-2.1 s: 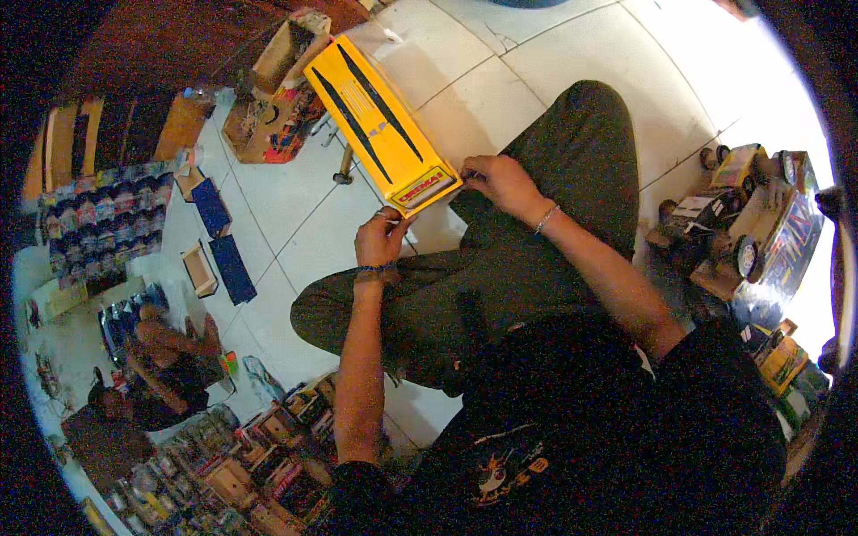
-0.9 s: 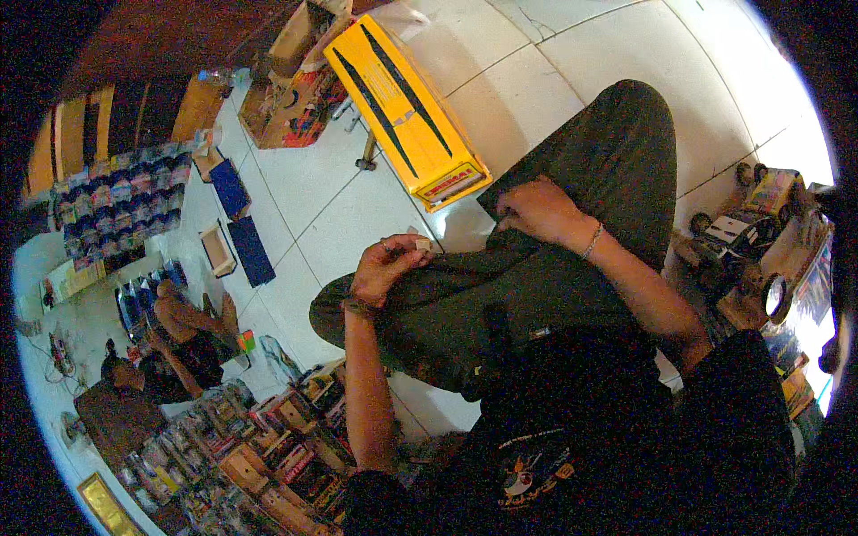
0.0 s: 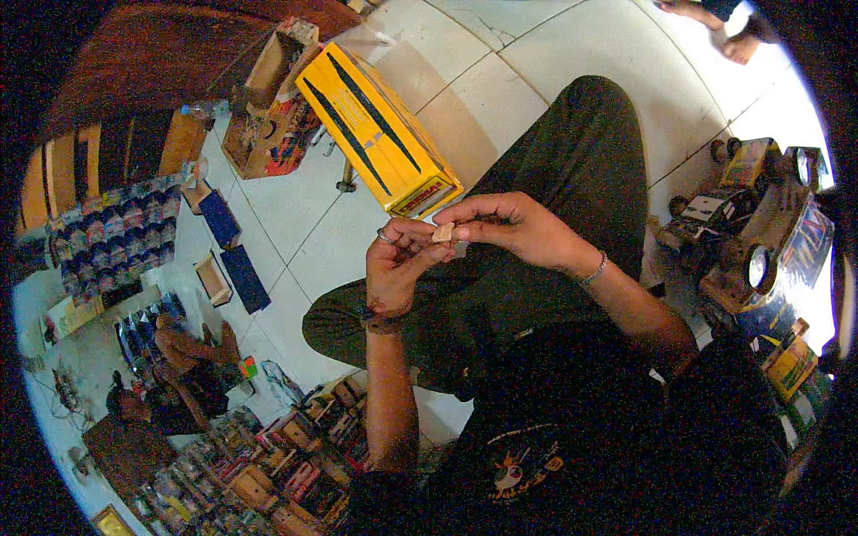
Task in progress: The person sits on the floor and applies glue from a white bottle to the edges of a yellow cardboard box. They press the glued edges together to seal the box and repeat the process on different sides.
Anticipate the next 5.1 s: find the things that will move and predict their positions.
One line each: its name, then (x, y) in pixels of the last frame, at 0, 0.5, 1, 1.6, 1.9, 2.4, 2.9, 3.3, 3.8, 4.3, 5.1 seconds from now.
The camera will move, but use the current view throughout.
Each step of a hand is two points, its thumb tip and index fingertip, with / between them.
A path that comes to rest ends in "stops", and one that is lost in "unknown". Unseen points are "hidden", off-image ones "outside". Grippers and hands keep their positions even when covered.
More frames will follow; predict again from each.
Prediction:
yellow toy bus: (379, 130) (387, 123) (390, 126) (208, 371) outside outside (207, 308) (293, 201) (312, 146) (497, 101) (479, 50)
small tan wooden piece: (442, 233) (505, 184) (579, 200) hidden hidden hidden hidden (497, 249) (533, 181) (580, 116) (533, 133)
left hand: (439, 247)/(428, 230) (475, 227)/(469, 196) (470, 217)/(496, 192) outside unknown
right hand: (460, 234)/(440, 222) (515, 191)/(507, 185) (579, 212)/(572, 206) (572, 358)/(576, 337) (555, 489)/(548, 462) (494, 462)/(491, 432) (433, 293)/(431, 267) (492, 250)/(490, 236) (538, 180)/(534, 168) (599, 137)/(584, 120) (548, 134)/(536, 129)

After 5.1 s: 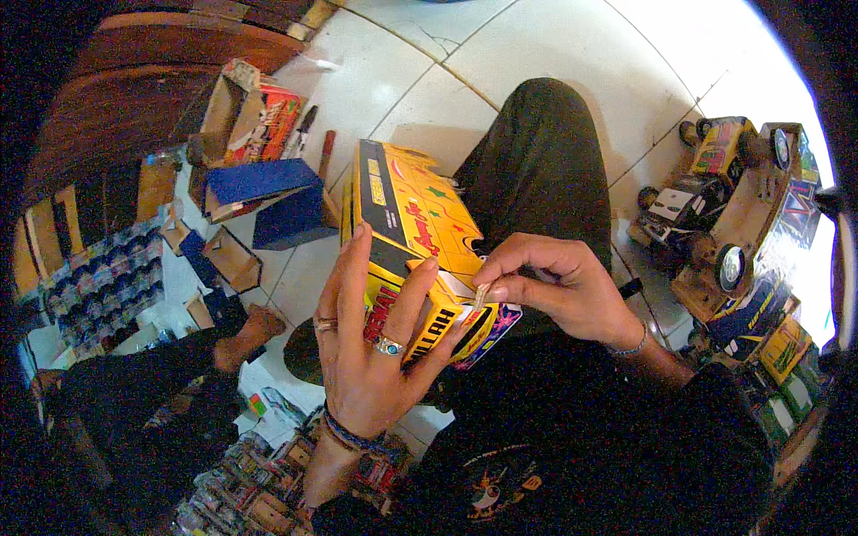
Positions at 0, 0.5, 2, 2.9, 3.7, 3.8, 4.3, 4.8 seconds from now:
yellow toy bus: (418, 248) (386, 240) (401, 200) (396, 203) (405, 198) (404, 199) (397, 197) (402, 187)
left hand: (447, 323)/(428, 263) (439, 317)/(426, 259) (442, 310)/(453, 267) (439, 309)/(455, 287) (445, 304)/(454, 279) (442, 305)/(452, 280) (437, 305)/(445, 281) (443, 301)/(451, 275)

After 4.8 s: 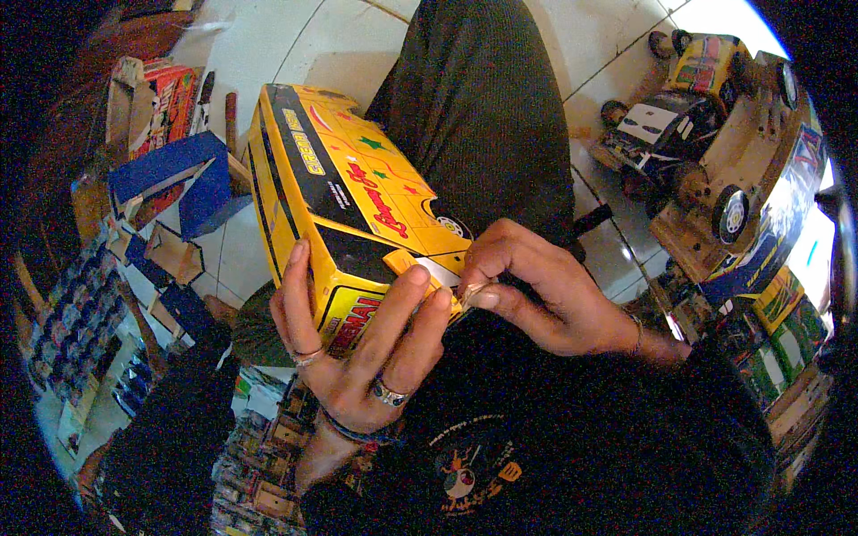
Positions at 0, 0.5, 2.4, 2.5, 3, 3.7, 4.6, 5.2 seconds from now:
yellow toy bus: (351, 209) (352, 210) (303, 297) (317, 305) (278, 339) (280, 367) (285, 376) (266, 396)
small tan wooden piece: (471, 293) (469, 294) (321, 392) (342, 393) (334, 395) (321, 399) (322, 403) (296, 398)
white glue bottle with long nozzle: (200, 30) (200, 30) (200, 30) (228, 60) (116, 230) (368, 272) (319, 279) (179, 443)
left hand: (429, 317)/(438, 296) (419, 315)/(436, 298) (320, 388)/(269, 388) (335, 389)/(291, 388) (320, 412)/(281, 406) (319, 401)/(295, 392) (337, 416)/(292, 395) (289, 401)/(256, 392)
right hand: (476, 302)/(476, 290) (478, 309)/(473, 289) (255, 33)/outside (261, 26)/outside (229, 52)/(229, 45) (310, 346)/(318, 269) (265, 337)/(257, 284) (207, 304)/(185, 279)

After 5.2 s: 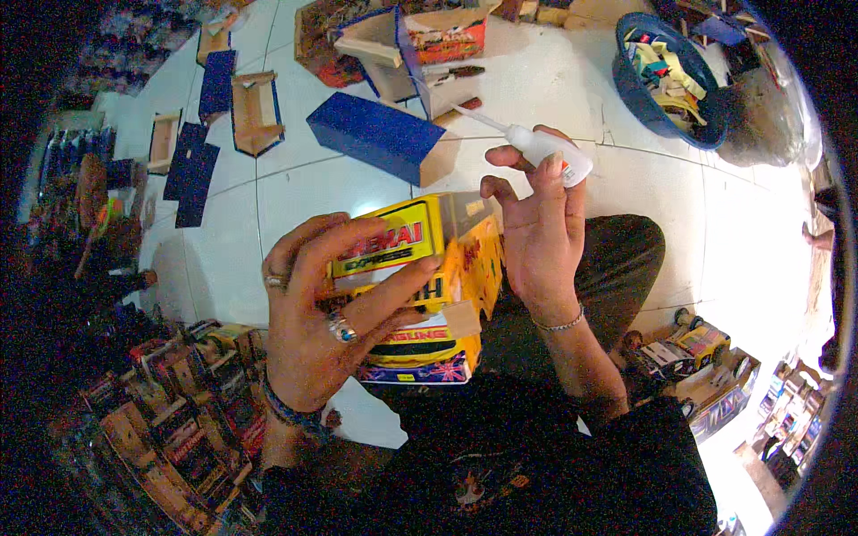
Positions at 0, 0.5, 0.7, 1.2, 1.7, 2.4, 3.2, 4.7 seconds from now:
yellow toy bus: (422, 284) (700, 244) (734, 264) (735, 261) (724, 259) (693, 249) (681, 254) (674, 247)
small tan wooden piece: (460, 319) (698, 313) (721, 329) (719, 321) (701, 318) (691, 317) (682, 319) (675, 315)
white glue bottle with long nozzle: (552, 154) (748, 198) (771, 244) (751, 255) (746, 260) (761, 307) (754, 336) (746, 340)
left hand: (407, 318)/(429, 267) (680, 268)/(712, 265) (707, 292)/(734, 287) (703, 348)/(736, 315) (690, 321)/(713, 317) (677, 323)/(709, 327) (670, 326)/(700, 331) (660, 323)/(697, 324)
right hand: (559, 162)/(538, 126) (746, 199)/(739, 173) (768, 240)/(764, 215) (742, 255)/(744, 236) (734, 255)/(741, 239) (765, 312)/(761, 288) (759, 345)/(748, 321) (749, 347)/(742, 325)

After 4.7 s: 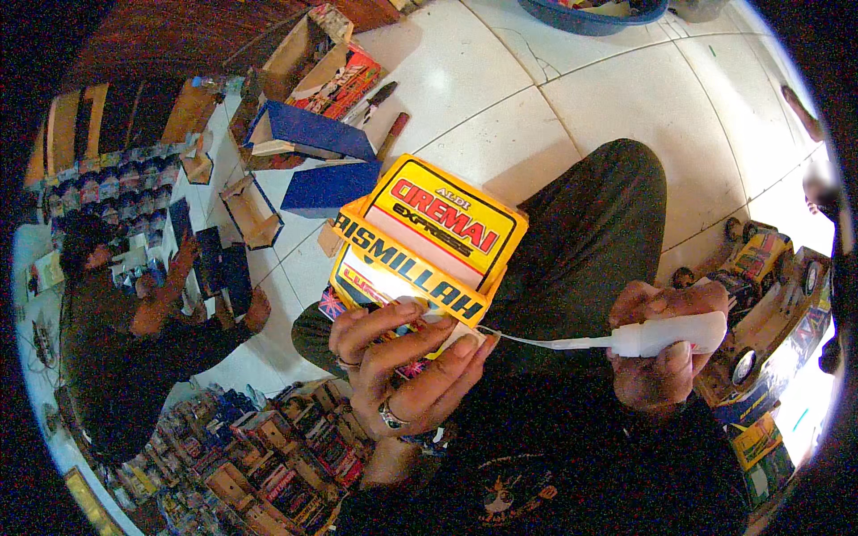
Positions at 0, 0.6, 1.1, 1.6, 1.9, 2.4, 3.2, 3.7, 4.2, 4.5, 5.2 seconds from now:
yellow toy bus: (424, 252) (427, 251) (429, 248) (434, 248) (433, 245) (437, 244) (472, 237) (492, 237) (499, 241) (501, 240) (507, 247)
small tan wooden piece: (465, 336) (467, 335) (469, 333) (471, 333) (472, 332) (472, 331) (491, 331) (503, 328) (500, 328) (497, 325) (493, 330)
white glue bottle with long nozzle: (673, 335) (671, 333) (676, 333) (677, 331) (680, 332) (677, 326) (693, 290) (702, 295) (691, 304) (682, 319) (666, 334)
left hand: (481, 341)/(472, 354) (480, 341)/(475, 352) (483, 341)/(479, 352) (484, 343)/(480, 349) (486, 340)/(479, 347) (489, 337)/(480, 345) (522, 330)/(475, 315) (535, 314)/(480, 297) (535, 310)/(481, 297) (533, 309)/(476, 293) (529, 308)/(471, 292)
right hand: (675, 353)/(670, 298) (665, 356)/(671, 300) (663, 358)/(666, 303) (678, 363)/(678, 305) (681, 360)/(681, 303) (675, 355)/(683, 300) (702, 311)/(689, 264) (706, 321)/(688, 278) (693, 333)/(684, 279) (673, 358)/(676, 302) (646, 374)/(662, 319)

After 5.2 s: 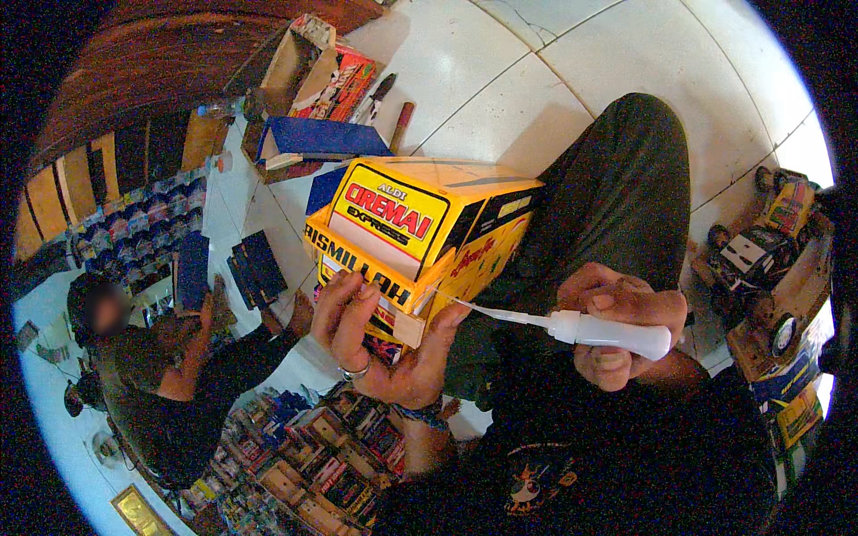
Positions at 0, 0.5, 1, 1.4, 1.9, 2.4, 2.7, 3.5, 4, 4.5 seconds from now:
yellow toy bus: (418, 244) (417, 243) (418, 242) (416, 243) (415, 238) (420, 223) (405, 229) (382, 266) (380, 277) (380, 277)
small tan wooden piece: (409, 330) (409, 330) (411, 329) (411, 328) (406, 335) (358, 403) (274, 507) hidden hidden hidden
white glue bottle with long nozzle: (614, 335) (613, 337) (617, 333) (615, 338) (652, 235) outside hidden hidden hidden (214, 521)
left hand: (462, 302)/(371, 296) (464, 303)/(370, 295) (468, 302)/(373, 294) (465, 301)/(373, 291) (461, 308)/(371, 298) (426, 378)/(324, 364) (350, 493)/(258, 462) outside (223, 525)/(203, 503) (160, 507)/(141, 490)
right hand: (583, 386)/(608, 313) (567, 366)/(599, 315) (578, 367)/(606, 307) (576, 361)/(598, 304) (658, 239)/(639, 213) unknown

